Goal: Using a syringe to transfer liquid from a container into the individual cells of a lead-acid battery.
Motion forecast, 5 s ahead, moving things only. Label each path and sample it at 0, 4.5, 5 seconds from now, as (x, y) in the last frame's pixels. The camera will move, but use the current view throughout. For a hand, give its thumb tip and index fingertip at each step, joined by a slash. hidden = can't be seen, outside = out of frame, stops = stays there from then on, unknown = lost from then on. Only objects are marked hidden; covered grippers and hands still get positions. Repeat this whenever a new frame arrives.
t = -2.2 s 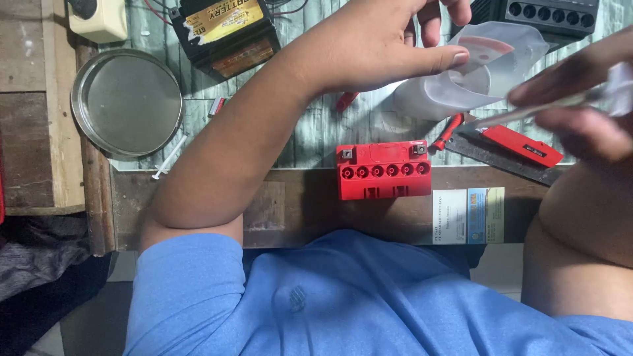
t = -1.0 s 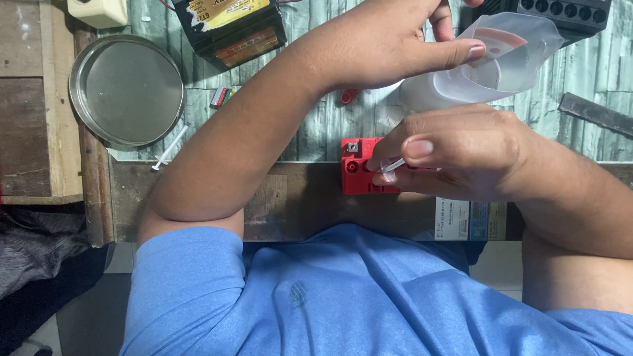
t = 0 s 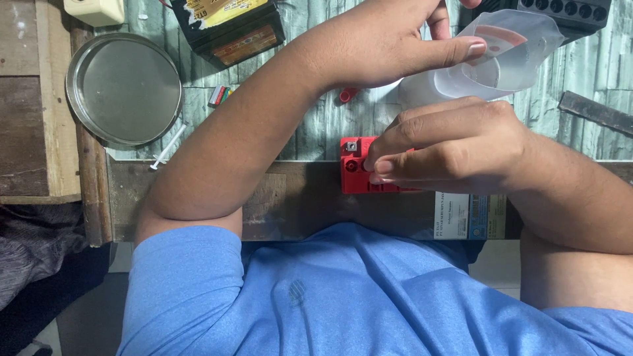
clear syringe with white plunger: (376, 175) (523, 24) (514, 28)
left hand: (479, 52)/(439, 53) (504, 35)/outside (509, 41)/outside

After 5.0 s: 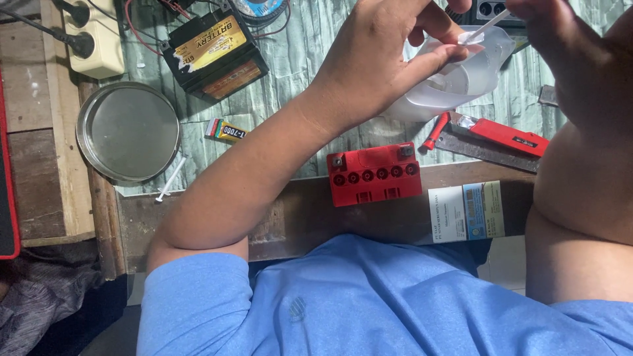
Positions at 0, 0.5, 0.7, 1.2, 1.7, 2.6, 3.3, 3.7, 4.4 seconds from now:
clear syringe with white plunger: (465, 42) (464, 31) (463, 32) (470, 20) (470, 15) (490, 1) (578, 43) (505, 134) (376, 165)
left hand: (459, 54)/(456, 13) (461, 48)/(445, 6) (465, 41)/outside (469, 62)/outside (466, 31)/outside outside (414, 15)/(431, 21) (416, 24)/(429, 34) (432, 30)/(442, 34)
right hand: (526, 6)/outside (456, 60)/(473, 10) (442, 55)/(475, 32) (469, 30)/outside (456, 33)/outside (492, 3)/outside (604, 55)/(582, 50) (492, 137)/(470, 128) (382, 170)/(422, 124)

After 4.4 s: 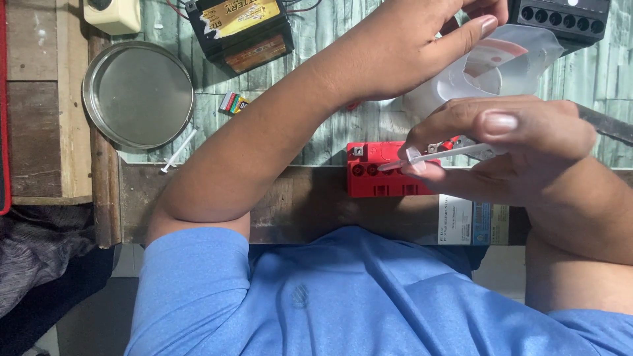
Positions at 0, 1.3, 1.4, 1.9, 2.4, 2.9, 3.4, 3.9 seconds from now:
clear syringe with white plunger: (420, 158) (391, 167) (387, 167) (405, 172) (401, 170) (402, 164) (395, 165) (385, 171)
left hand: (493, 23)/(499, 30) (489, 32)/(494, 25) (485, 38)/(489, 20) (401, 116)/(400, 117) (366, 208)/(375, 142) (367, 204)/(375, 147) stops
right hand: (419, 165)/(491, 118) (389, 173)/(412, 146) (386, 174)/(410, 145) (403, 178)/(467, 150) (396, 176)/(446, 145) (403, 174)/(451, 136) (397, 169)/(421, 147) (395, 175)/(400, 157)

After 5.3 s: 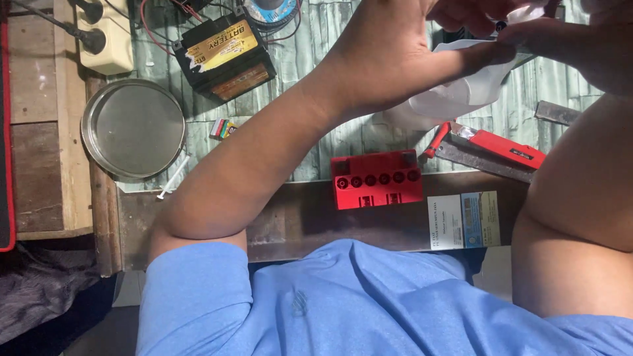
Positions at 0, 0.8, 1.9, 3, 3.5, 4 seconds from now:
clear syringe with white plunger: (516, 20) (475, 41) (483, 43) (488, 48) (489, 40) (485, 25)
left hand: (507, 57)/(500, 16) (473, 54)/(484, 9) (481, 54)/(493, 27) (479, 57)/(500, 35) (492, 53)/(489, 34) (477, 38)/(461, 20)

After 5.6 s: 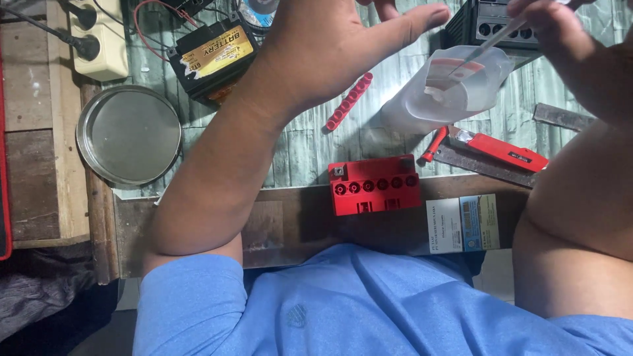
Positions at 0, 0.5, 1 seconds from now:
clear syringe with white plunger: (500, 37) (448, 155) (387, 165)
right hand: (550, 19)/(516, 24) (433, 166)/(426, 149) (424, 134)/(376, 174)

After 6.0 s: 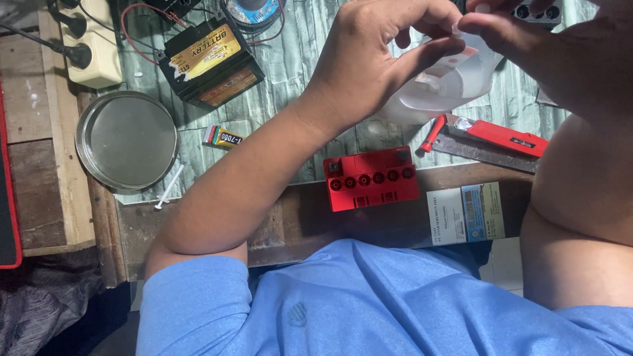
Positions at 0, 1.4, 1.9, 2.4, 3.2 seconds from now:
clear syringe with white plunger: (459, 36) (464, 32) (466, 33) (469, 33) (473, 18)
left hand: (465, 47)/(455, 35) (465, 51)/(462, 40) (466, 50)/(461, 42) (465, 52)/(459, 42) (453, 46)/(448, 23)

